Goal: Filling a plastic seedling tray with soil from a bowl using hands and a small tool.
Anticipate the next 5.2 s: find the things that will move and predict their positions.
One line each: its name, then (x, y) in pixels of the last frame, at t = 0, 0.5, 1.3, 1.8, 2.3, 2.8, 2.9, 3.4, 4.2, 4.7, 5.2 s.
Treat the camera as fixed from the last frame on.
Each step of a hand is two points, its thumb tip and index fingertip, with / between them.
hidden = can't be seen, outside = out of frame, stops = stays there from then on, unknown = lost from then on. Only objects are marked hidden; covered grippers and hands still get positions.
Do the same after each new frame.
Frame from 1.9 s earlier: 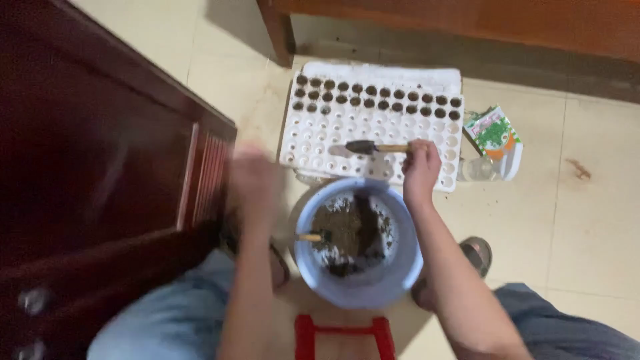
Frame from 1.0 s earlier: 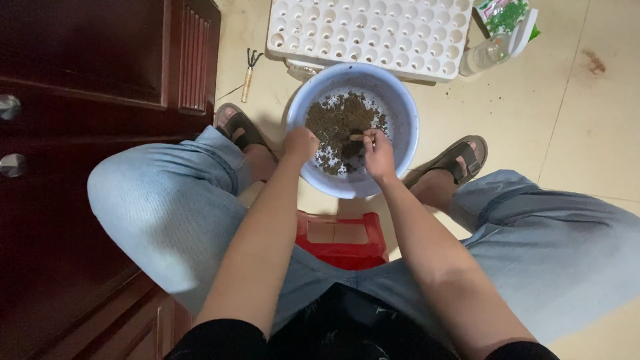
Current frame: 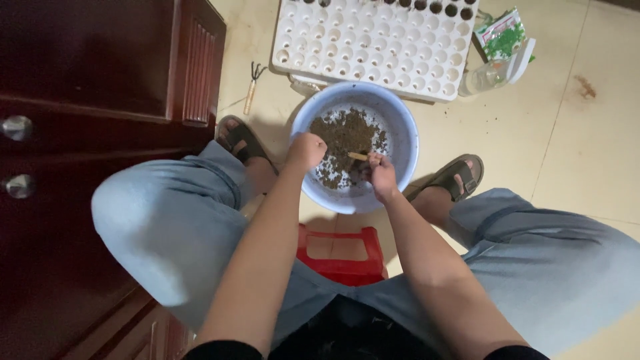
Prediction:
small wooden-handled trowel: (354, 156) (353, 152) (353, 144) (368, 116) (365, 5) outside outside outside outside outside outside
small wooden-handled spade: (326, 153) (323, 147) (323, 136) hidden hidden hidden hidden hidden hidden hidden hidden
left hand: (319, 143)/(321, 150) (318, 142)/(320, 146) (314, 120)/(313, 137) (337, 138)/(324, 156) (367, 153)/(367, 159) (361, 142)/(366, 152) (361, 142)/(365, 153) (354, 142)/(358, 153) (355, 143)/(361, 151) (355, 140)/(360, 152) (354, 140)/(356, 152)
right hand: (373, 158)/(367, 157) (372, 154)/(367, 153) (377, 149)/(371, 146) (397, 122)/(390, 119) (392, 12)/(387, 10) outside outside outside outside outside outside

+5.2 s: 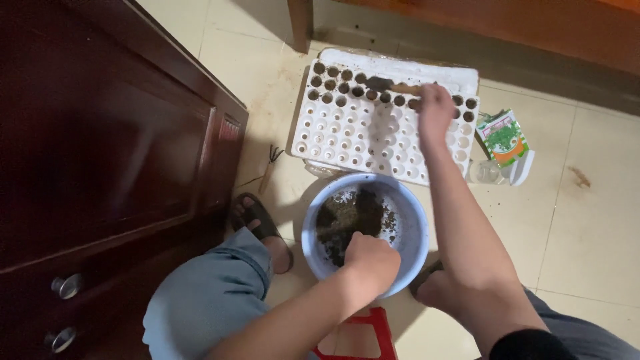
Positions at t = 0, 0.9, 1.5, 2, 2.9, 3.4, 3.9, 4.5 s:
small wooden-handled trowel: (398, 88) (382, 257) (365, 273) (361, 260) (364, 268) (375, 270) (364, 260) (360, 265)
small wooden-handled spade: hidden (347, 283) (333, 286) (334, 264) (335, 273) hidden hidden (331, 247)
left hand: (378, 267)/(378, 276) (339, 280)/(336, 286) (330, 279)/(325, 284) (331, 264)/(325, 264) (331, 268)/(324, 273) (336, 267)/(328, 270) (337, 258)/(332, 266) (327, 254)/(324, 251)
right hand: (425, 90)/(417, 87) (391, 264)/(392, 267) (367, 279)/(372, 275) (369, 265)/(371, 262) (371, 286)/(371, 276) (383, 275)/(387, 276) (377, 270)/(377, 275) (366, 277)/(366, 283)

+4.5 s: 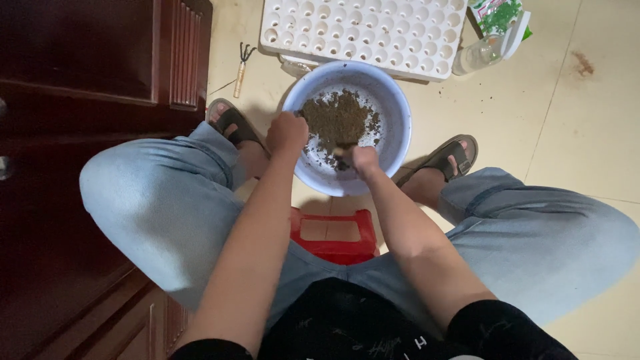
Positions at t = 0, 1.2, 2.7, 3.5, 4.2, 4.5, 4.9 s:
small wooden-handled trowel: (339, 151) (334, 128) (317, 125) (324, 127) (329, 121) (338, 89) (342, 123)
small wooden-handled spade: (300, 116) (300, 130) stops
left hand: (296, 120)/(294, 123) (302, 132)/(298, 137) (298, 126)/(294, 129) stops
right hand: (345, 163)/(346, 169) (343, 131)/(342, 126) (327, 132)/(323, 126) (333, 141)/(332, 134) (338, 139)/(338, 133) (349, 95)/(347, 90) (355, 117)/(351, 112)

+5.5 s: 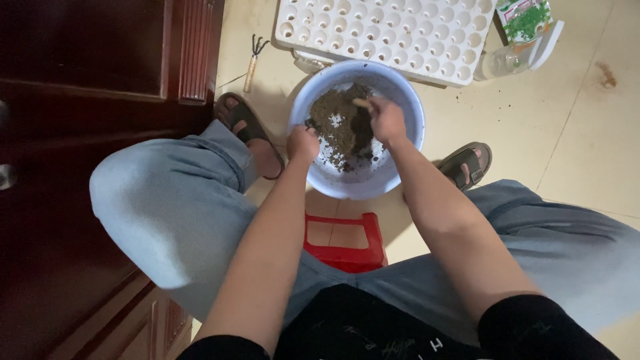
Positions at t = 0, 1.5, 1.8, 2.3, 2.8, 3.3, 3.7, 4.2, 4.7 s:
small wooden-handled trowel: (360, 103) (368, 103) (357, 95) (342, 110) (337, 125) (349, 120) (362, 123) (369, 120) (356, 107)
small wooden-handled spade: (310, 128) (314, 122) (310, 116) (313, 113) (316, 117) (326, 115) (336, 117) (317, 117) (316, 111)
left hand: (310, 129)/(308, 133) (315, 126)/(315, 125) (309, 121)/(310, 119) (313, 123)/(314, 117) (313, 119)/(312, 115) (327, 122)/(322, 113) (333, 124)/(332, 111) (319, 124)/(319, 115) (318, 117)/(317, 112)
right hand: (371, 107)/(369, 103) (378, 110)/(376, 103) (368, 95)/(367, 95) (350, 118)/(348, 113) (339, 135)/(340, 126) (353, 126)/(354, 122) (376, 130)/(369, 129) (380, 127)/(378, 122) (367, 110)/(368, 106)

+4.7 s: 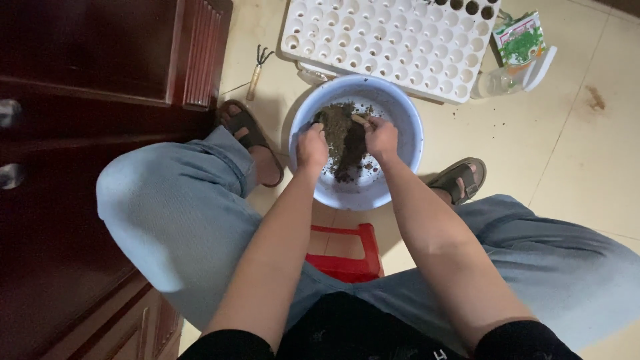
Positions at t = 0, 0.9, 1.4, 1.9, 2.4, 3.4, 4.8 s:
small wooden-handled trowel: (357, 119) (361, 124) (366, 117) (361, 124) (362, 124) (367, 125) (405, 38)
left hand: (320, 128)/(319, 123) (327, 129)/(325, 119) (321, 133)/(320, 131) (327, 131)/(327, 123) (329, 135)/(328, 128) (325, 127)/(326, 118) (367, 109)/(365, 117)
right hand: (367, 122)/(368, 118) (375, 127)/(373, 128) (378, 119)/(375, 116) (374, 127)/(374, 125) (376, 126)/(373, 125) (378, 129)/(377, 130) (431, 42)/(424, 50)

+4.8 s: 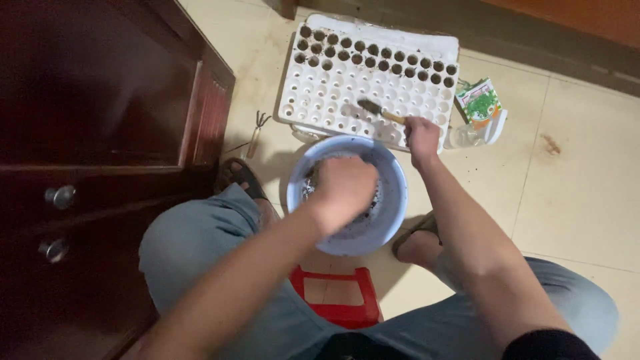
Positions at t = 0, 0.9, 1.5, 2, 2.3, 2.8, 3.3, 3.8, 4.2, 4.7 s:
small wooden-handled trowel: (388, 115) (353, 56) (346, 52) (342, 48) (344, 50) (346, 50) (347, 52) (373, 57) (377, 160) (356, 169)
left hand: (362, 181)/(361, 187) (372, 194)/(380, 199) (372, 192)/(380, 193) (370, 197)/(377, 195) (368, 197)/(375, 198) (363, 182)/(373, 191) (364, 180)/(373, 190) (375, 191)/(382, 188) (334, 165)/(333, 177) (294, 172)/(303, 170)
right hand: (410, 119)/(404, 124) (368, 44)/(369, 60) (348, 43)/(355, 53) (346, 29)/(349, 49) (347, 42)/(349, 47) (345, 49)/(348, 46) (352, 44)/(354, 46) (391, 54)/(390, 62) (400, 161)/(395, 159) (372, 171)/(369, 171)

